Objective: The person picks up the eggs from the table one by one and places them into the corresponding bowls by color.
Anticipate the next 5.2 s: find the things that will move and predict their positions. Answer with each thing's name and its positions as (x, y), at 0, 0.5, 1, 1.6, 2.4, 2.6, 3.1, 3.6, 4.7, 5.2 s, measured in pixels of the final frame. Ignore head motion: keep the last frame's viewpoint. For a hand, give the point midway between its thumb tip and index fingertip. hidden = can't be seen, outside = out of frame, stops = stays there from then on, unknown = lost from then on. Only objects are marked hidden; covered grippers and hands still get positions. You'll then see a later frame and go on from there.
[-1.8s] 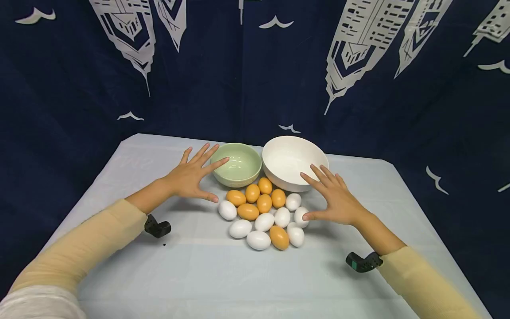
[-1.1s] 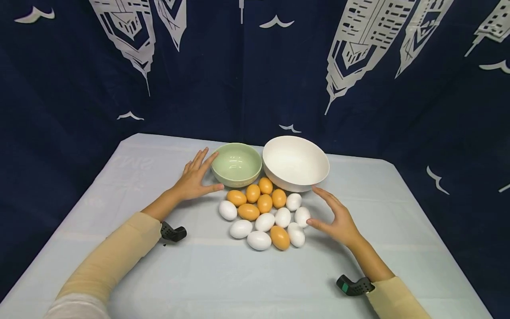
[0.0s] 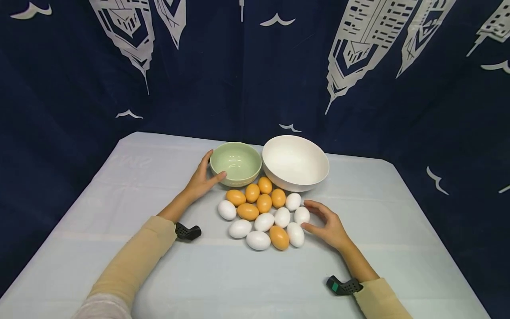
white egg: (302, 216) (302, 216) (302, 217) (302, 216) (305, 213) (305, 212) (305, 208) (307, 206) (292, 192) (280, 184)
right hand: (309, 214) (308, 215) (308, 216) (308, 216) (312, 213) (312, 212) (312, 207) (314, 205) (298, 192) (287, 185)

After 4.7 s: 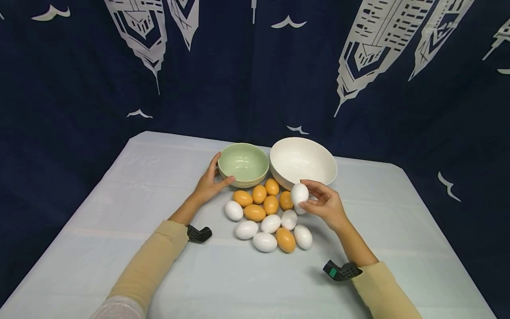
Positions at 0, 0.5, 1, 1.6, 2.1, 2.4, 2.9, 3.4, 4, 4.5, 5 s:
white egg: (300, 194) (287, 186) (275, 176) (262, 167) (249, 161) (244, 157) (238, 154) (235, 154) (232, 159) (233, 164) (233, 167)
right hand: (306, 195) (295, 187) (283, 176) (270, 167) (258, 160) (252, 157) (244, 153) (240, 152) (237, 158) (236, 165) (235, 167)

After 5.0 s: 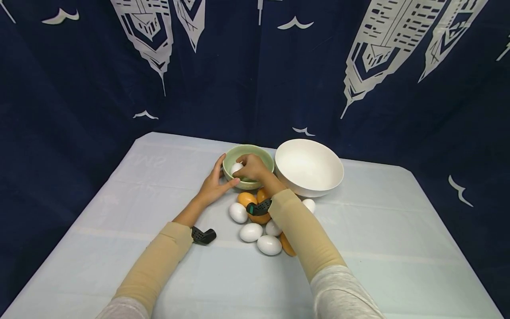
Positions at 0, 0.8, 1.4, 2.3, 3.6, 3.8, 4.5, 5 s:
white egg: (237, 169) (237, 170) (252, 173) stops
right hand: (240, 168) (239, 166) (245, 162) (259, 172) (299, 194) (306, 199) (319, 217) (321, 228)

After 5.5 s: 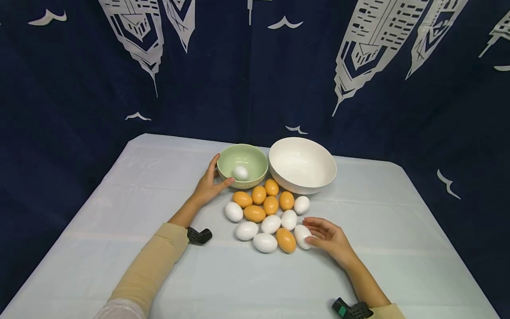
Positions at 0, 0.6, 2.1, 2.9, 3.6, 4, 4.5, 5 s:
white egg: (303, 237) (303, 237) (308, 231) (297, 211) (284, 198) (277, 190) (265, 180) (254, 172)
right hand: (312, 230) (308, 235) (314, 230) (303, 210) (290, 197) (283, 189) (272, 178) (260, 170)

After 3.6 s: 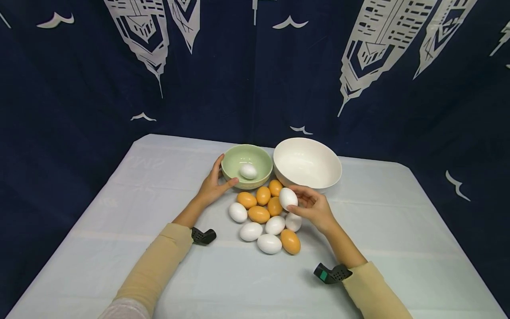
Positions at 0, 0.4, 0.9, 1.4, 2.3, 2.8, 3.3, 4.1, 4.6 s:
white egg: (288, 199) (282, 191) (270, 181) (259, 173) (244, 169) (244, 173) (244, 175) stops
right hand: (295, 198) (288, 190) (276, 179) (264, 171) (248, 166) (247, 170) (248, 173) stops

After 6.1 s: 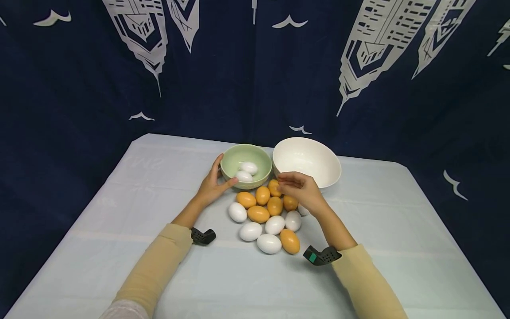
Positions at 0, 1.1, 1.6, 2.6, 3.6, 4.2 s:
right hand: (284, 182) (317, 198) (317, 202) stops

